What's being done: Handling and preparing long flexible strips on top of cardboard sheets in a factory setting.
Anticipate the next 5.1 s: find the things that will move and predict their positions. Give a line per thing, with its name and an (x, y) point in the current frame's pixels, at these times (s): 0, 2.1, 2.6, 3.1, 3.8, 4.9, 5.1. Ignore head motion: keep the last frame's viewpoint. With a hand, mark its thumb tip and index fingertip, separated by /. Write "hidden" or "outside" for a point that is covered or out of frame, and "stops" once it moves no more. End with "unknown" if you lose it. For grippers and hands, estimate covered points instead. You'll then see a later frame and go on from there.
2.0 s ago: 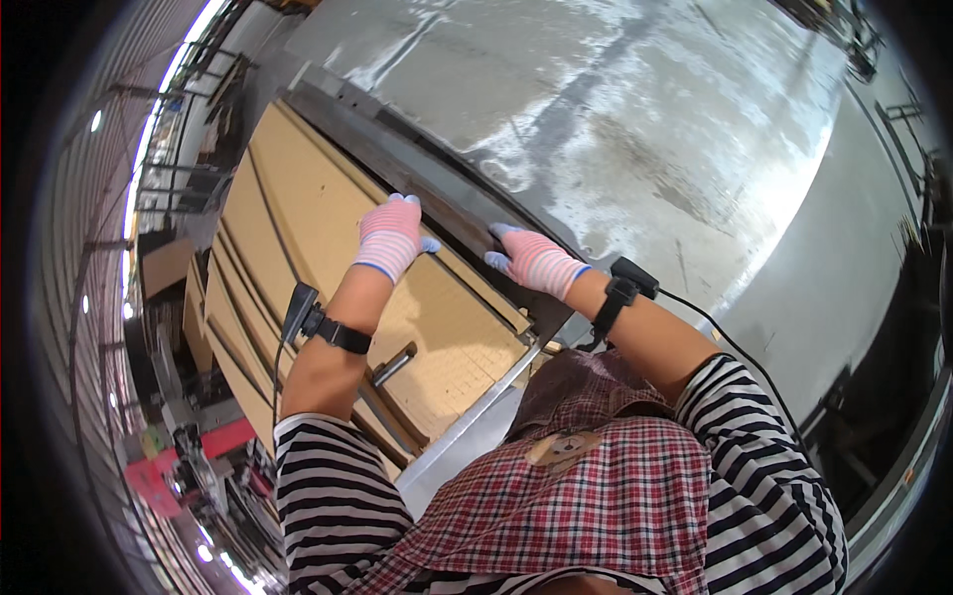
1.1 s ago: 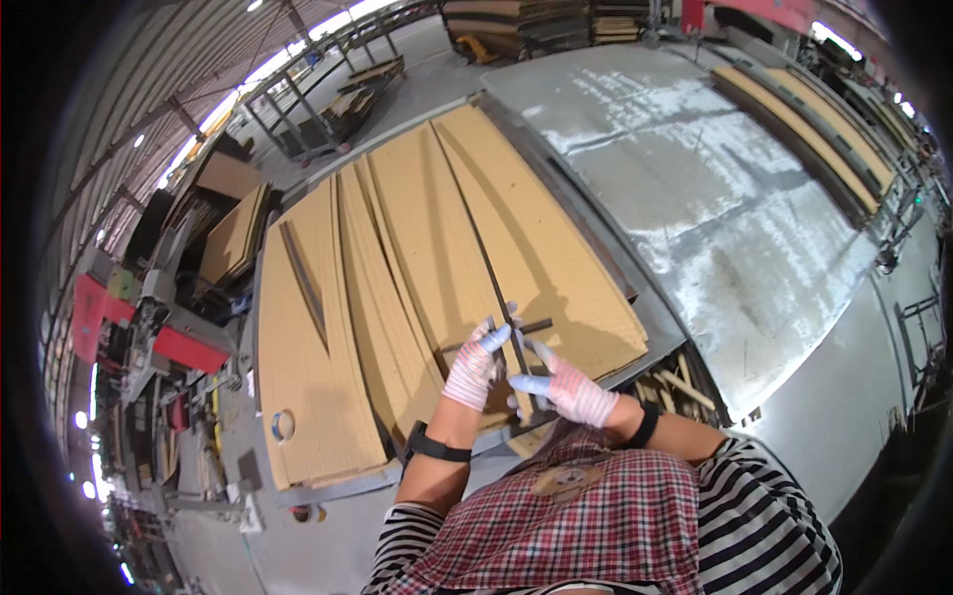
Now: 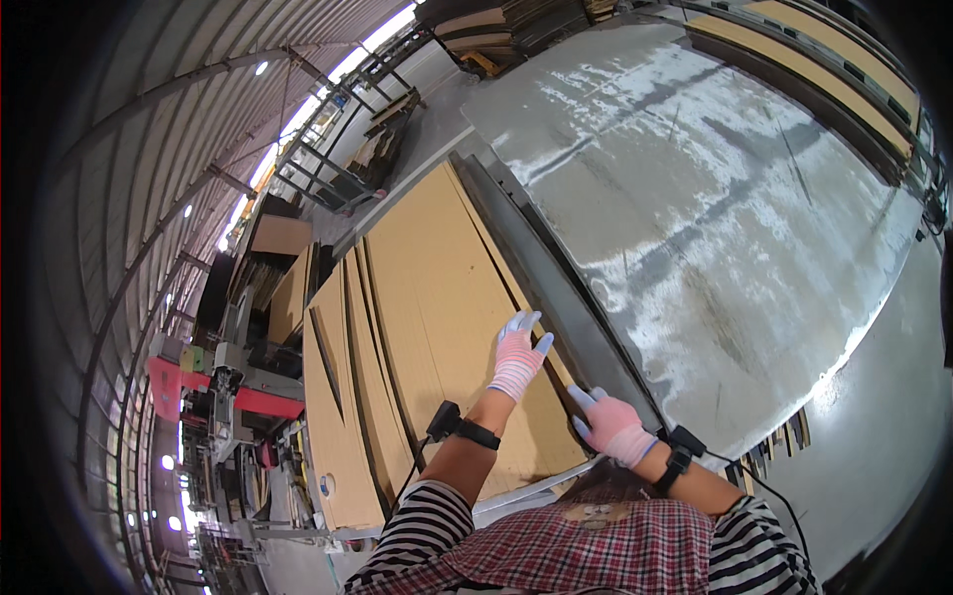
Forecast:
bundle of tan and black strips: (347, 394) (347, 394) (347, 394) (360, 410) (327, 411) stops
left hand: (549, 342)/(535, 314) (552, 329)/(540, 310) (462, 416)/(450, 393) (366, 477)/(368, 466) (346, 480)/(361, 472) (325, 472)/(338, 464) (326, 470)/(338, 462)
right hand: (581, 422)/(578, 387) (572, 363)/(589, 339) (681, 384)/(683, 371) (383, 506)/(387, 489) (341, 496)/(354, 490) (332, 494)/(348, 480) (324, 485)/(335, 482)

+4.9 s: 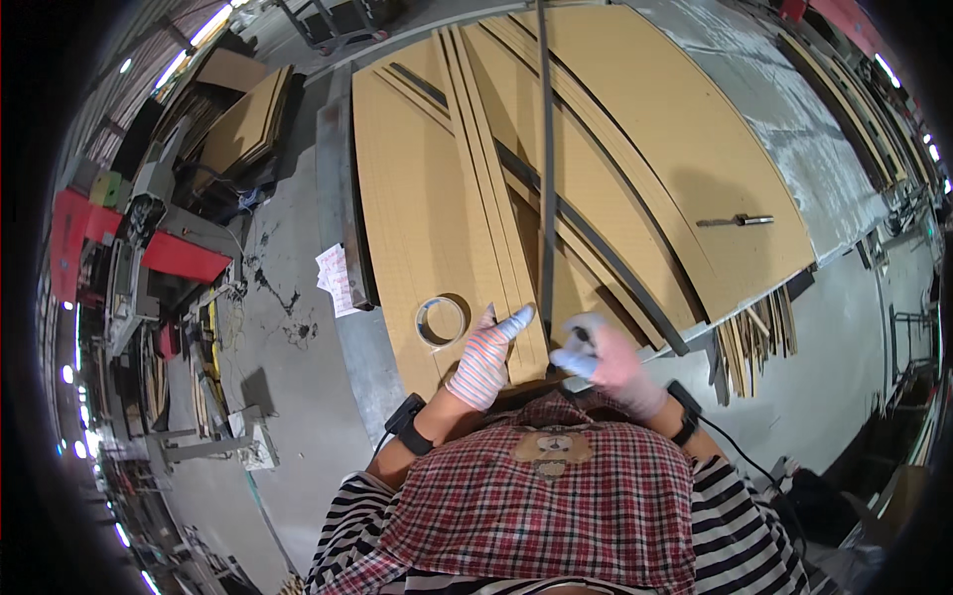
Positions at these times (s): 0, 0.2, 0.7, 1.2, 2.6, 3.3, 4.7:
bundle of tan and black strips: (490, 201) (493, 201) (471, 159) (613, 200) (574, 196) (588, 211) (618, 216)
left hand: (530, 315)/(527, 300) (531, 310)/(526, 295) (507, 285)/(508, 281) (527, 252)/(516, 253) (532, 295)/(494, 271) (577, 326)/(577, 304) (623, 340)/(616, 322)
right hand: (554, 361)/(569, 328) (531, 346)/(534, 337) (539, 334)/(554, 306) (630, 348)/(610, 344) (599, 342)/(600, 321) (592, 366)/(581, 343) (647, 349)/(645, 322)

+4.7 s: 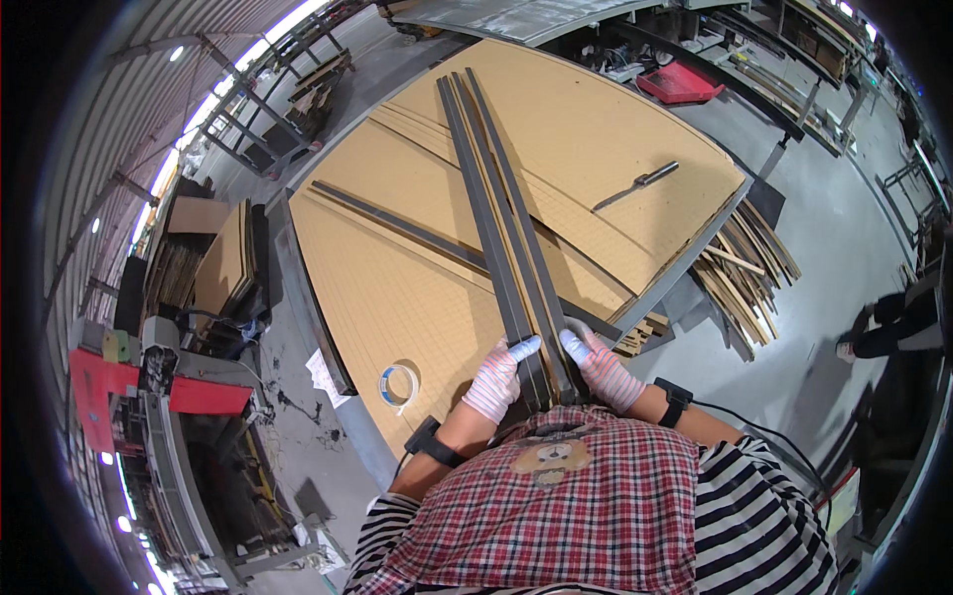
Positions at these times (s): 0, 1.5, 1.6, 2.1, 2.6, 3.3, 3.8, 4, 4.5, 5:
bundle of tan and black strips: (508, 235) (425, 294) (417, 287) (418, 350) (329, 421) (382, 373) (370, 354) (368, 349) (363, 334) (365, 339)
left hand: (541, 341)/(538, 328) (476, 381)/(500, 374) (477, 387)/(496, 378) (368, 370)/(429, 351) (314, 447)/(345, 437) (403, 416)/(411, 411) (390, 379)/(387, 372) (386, 378)/(384, 372) (386, 378)/(385, 372) (391, 388)/(393, 382)
right hand: (561, 341)/(563, 317) (483, 415)/(492, 364) (473, 442)/(490, 377) (492, 519)/(505, 479) (477, 557)/(473, 518) (465, 559)/(482, 531) (416, 505)/(429, 485) (426, 501)/(437, 491) (419, 481)/(425, 458) (427, 492)/(427, 473)

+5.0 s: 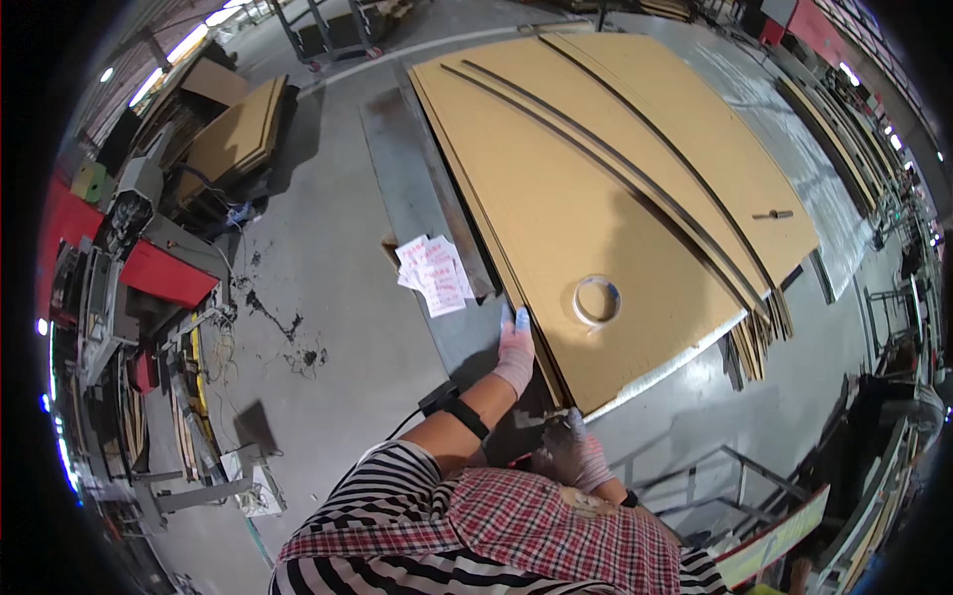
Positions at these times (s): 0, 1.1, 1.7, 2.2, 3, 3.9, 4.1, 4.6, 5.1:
bundle of tan and black strips: (488, 245) (461, 231) (473, 212) (473, 212) (482, 248) (480, 224) stops
single tan and black strip: (636, 170) (683, 199) (465, 229) (476, 228) (489, 250) (486, 223) stops
long dark metal bar: (445, 193) (445, 193) (445, 193) (445, 193) (445, 193) (445, 192) (446, 190) (483, 275) (472, 246)
left hand: (525, 309)/(511, 305) (523, 351)/(510, 341) (511, 280)/(508, 269) (511, 273)/(483, 254) (524, 314)/(501, 300) (485, 303)/(466, 287) (484, 301)/(472, 298) (520, 404)/(497, 368) (508, 426)/(508, 382)
right hand: (543, 442)/(548, 418) (778, 314)/(774, 285) (564, 450)/(559, 412) (555, 439)/(555, 404) (569, 425)/(557, 389) (569, 410)/(557, 388) (567, 410)/(556, 385) (567, 404)/(553, 382) (499, 430)/(500, 393)

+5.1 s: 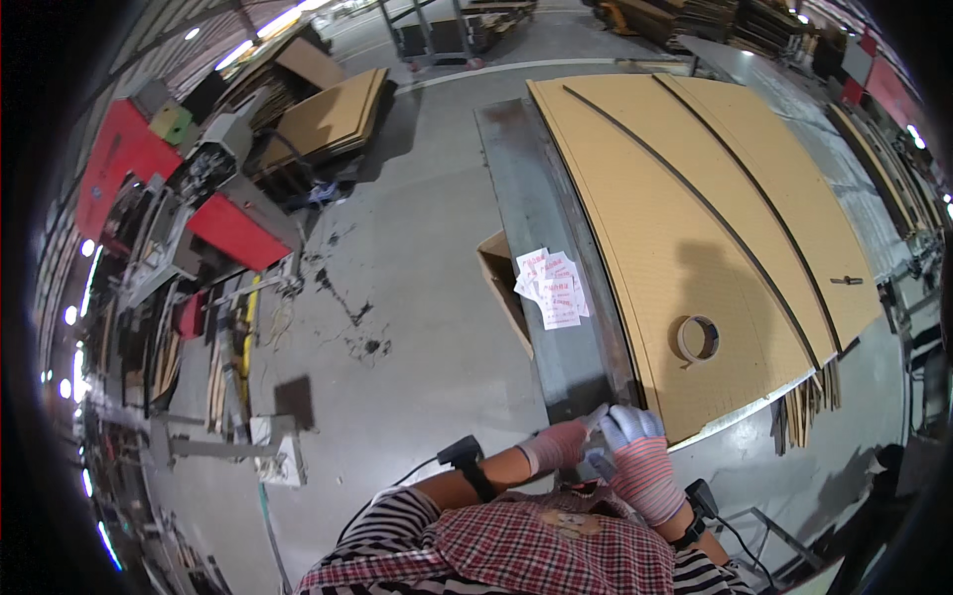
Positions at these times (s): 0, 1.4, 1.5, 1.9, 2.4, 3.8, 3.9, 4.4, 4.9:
long dark metal bar: (593, 275) (539, 135) (534, 124) (530, 105) (537, 97) (548, 180) (549, 187) hidden hidden
left hand: (588, 457)/(597, 414) (406, 135)/(407, 136) (423, 111)/(425, 113) (477, 76)/(479, 77) (560, 49)/(565, 52) (772, 133)/(775, 141) (782, 143)/(783, 149) (802, 159)/(790, 167) (799, 153)/(791, 161)
right hand: (596, 459)/(607, 423) (528, 134)/(529, 136) (527, 131)/(527, 134) (526, 136)/(527, 139) (512, 155)/(510, 157) (519, 132)/(503, 142) (520, 135)/(503, 145) (536, 207)/(528, 217) (506, 192)/(511, 202)

